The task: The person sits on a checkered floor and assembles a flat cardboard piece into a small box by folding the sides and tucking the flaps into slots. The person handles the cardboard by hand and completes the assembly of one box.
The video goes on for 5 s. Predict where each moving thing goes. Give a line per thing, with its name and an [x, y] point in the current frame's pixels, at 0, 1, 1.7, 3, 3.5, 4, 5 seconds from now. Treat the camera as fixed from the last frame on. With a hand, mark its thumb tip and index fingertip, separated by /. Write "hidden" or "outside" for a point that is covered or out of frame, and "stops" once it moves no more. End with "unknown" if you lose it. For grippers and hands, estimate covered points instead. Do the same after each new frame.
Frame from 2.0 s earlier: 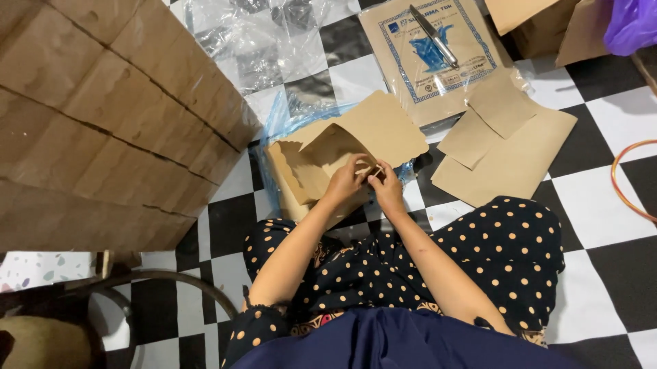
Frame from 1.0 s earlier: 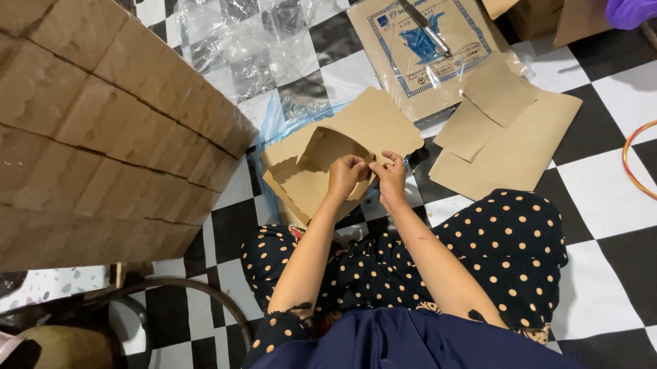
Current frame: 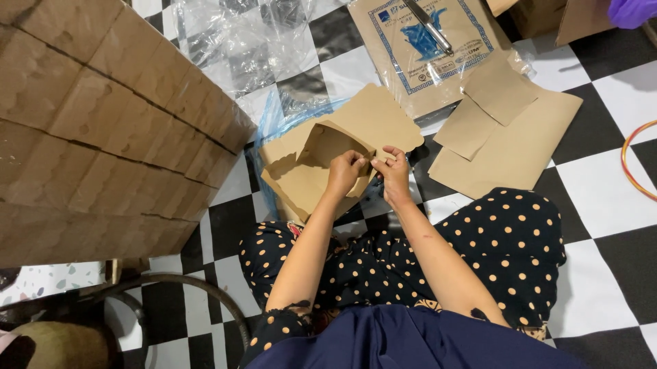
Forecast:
small kraft cardboard box with scalloped lid: [320, 168] [321, 167] [320, 168] [331, 166] [321, 170] [323, 164] [329, 156]
left hand: [363, 160]/[362, 160] [366, 163]/[365, 160] [368, 163]/[369, 159] [352, 188]/[345, 187] [332, 188]/[335, 188] [336, 176]/[334, 177] [349, 169]/[353, 162]
right hand: [372, 161]/[384, 148] [370, 161]/[381, 148] [371, 166]/[380, 151] [376, 168]/[380, 170] [360, 189]/[356, 190] [359, 181]/[354, 181] [361, 161]/[366, 150]

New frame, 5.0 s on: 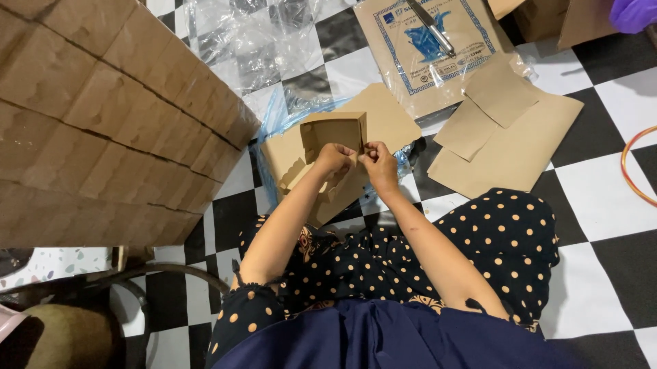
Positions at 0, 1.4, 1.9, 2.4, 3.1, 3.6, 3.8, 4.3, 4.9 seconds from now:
small kraft cardboard box with scalloped lid: [331, 152] [331, 153] [330, 157] [331, 162] [349, 147] [328, 146] [340, 139] [339, 140] [300, 137]
left hand: [350, 165]/[354, 158] [357, 163]/[356, 158] [356, 161]/[359, 157] [361, 167]/[359, 161] [360, 176]/[359, 173] [345, 173]/[340, 174] [344, 175]/[339, 174] [338, 169]/[339, 172] [296, 159]/[294, 162]
right hand: [362, 157]/[367, 147] [358, 162]/[364, 149] [364, 163]/[369, 150] [355, 166]/[366, 152] [367, 171]/[375, 160] [365, 158]/[380, 136] [374, 152]/[379, 123] [359, 154]/[369, 125] [323, 152]/[321, 137]

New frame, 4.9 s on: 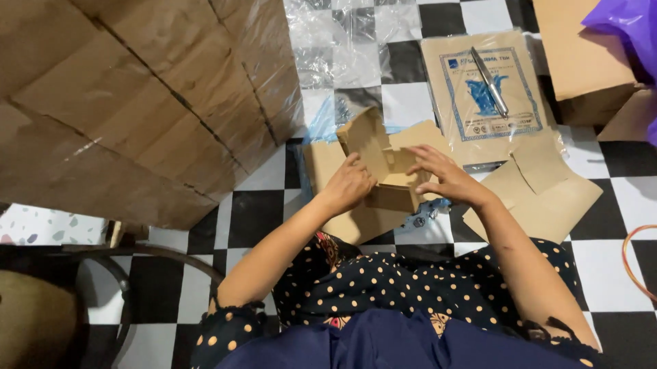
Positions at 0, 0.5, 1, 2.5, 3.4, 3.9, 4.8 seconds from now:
small kraft cardboard box with scalloped lid: [385, 166] [425, 194] [447, 229] [412, 222] [391, 181] [387, 169] [381, 166]
small brown paper liner sheet: [540, 164] [540, 164] [540, 164] [540, 164] [540, 164] [535, 159] [562, 142]
left hand: [370, 185]/[366, 187] [404, 169]/[404, 174] [441, 212]/[436, 198] [379, 192]/[395, 192] [355, 180]/[352, 155] [361, 173]/[354, 164] [357, 173]/[349, 165]
right hand: [414, 190]/[411, 173] [448, 202]/[469, 166] [457, 213]/[470, 195] [465, 190]/[460, 194] [424, 158]/[416, 154] [519, 179]/[522, 171] [581, 147]/[580, 142]

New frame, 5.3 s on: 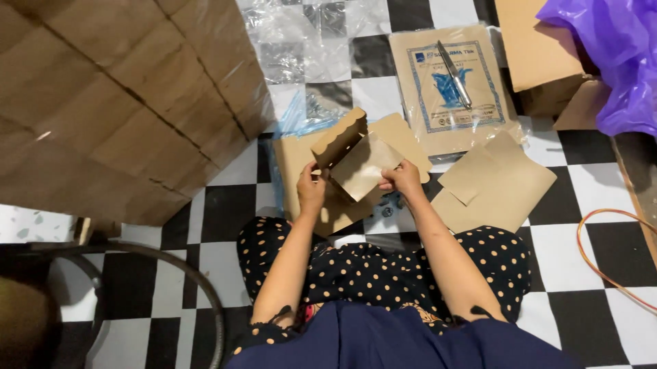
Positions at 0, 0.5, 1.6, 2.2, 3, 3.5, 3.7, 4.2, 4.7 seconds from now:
small kraft cardboard box with scalloped lid: [344, 164] [346, 157] [357, 160] [355, 167] [357, 166] [361, 164] [362, 164] [362, 173] [362, 176]
small brown paper liner sheet: [365, 167] [354, 165] [359, 174] [354, 184] [355, 184] [360, 180] [360, 180] hidden hidden
left hand: [322, 174]/[315, 161] [327, 176]/[321, 162] [323, 172]/[323, 158] [319, 169]/[320, 156] [326, 172]/[322, 158] [330, 165]/[330, 160] [326, 161]/[326, 146] [326, 168]/[336, 157] [335, 180]/[334, 189]
right hand: [383, 173]/[388, 164] [372, 160]/[375, 154] [363, 186]/[366, 189] [355, 182]/[357, 184] [372, 175]/[373, 169] [392, 180]/[392, 169] [393, 174]/[398, 160] [391, 165]/[386, 148] [392, 181]/[398, 180]

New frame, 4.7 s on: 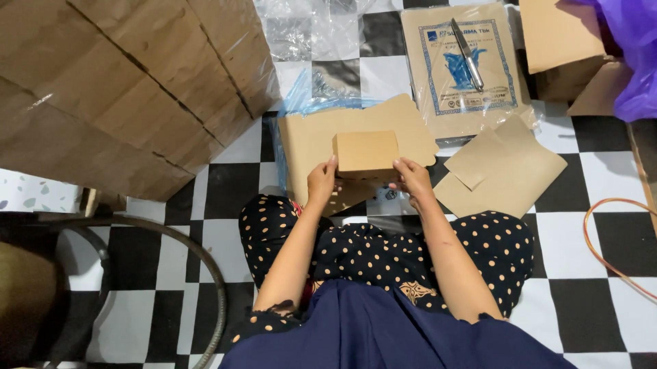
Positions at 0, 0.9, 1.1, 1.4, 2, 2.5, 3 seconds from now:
left hand: [338, 157]/[337, 167] [340, 166]/[336, 168] [340, 163]/[335, 165] [341, 161]/[337, 164] [339, 167]/[334, 170] [340, 166]/[334, 167] [336, 166]/[332, 149]
right hand: [395, 160]/[402, 161] [391, 164]/[390, 168] [394, 162]/[391, 167] [392, 160]/[392, 164] [390, 166]/[388, 167] [389, 168]/[392, 165] [385, 168]/[398, 146]

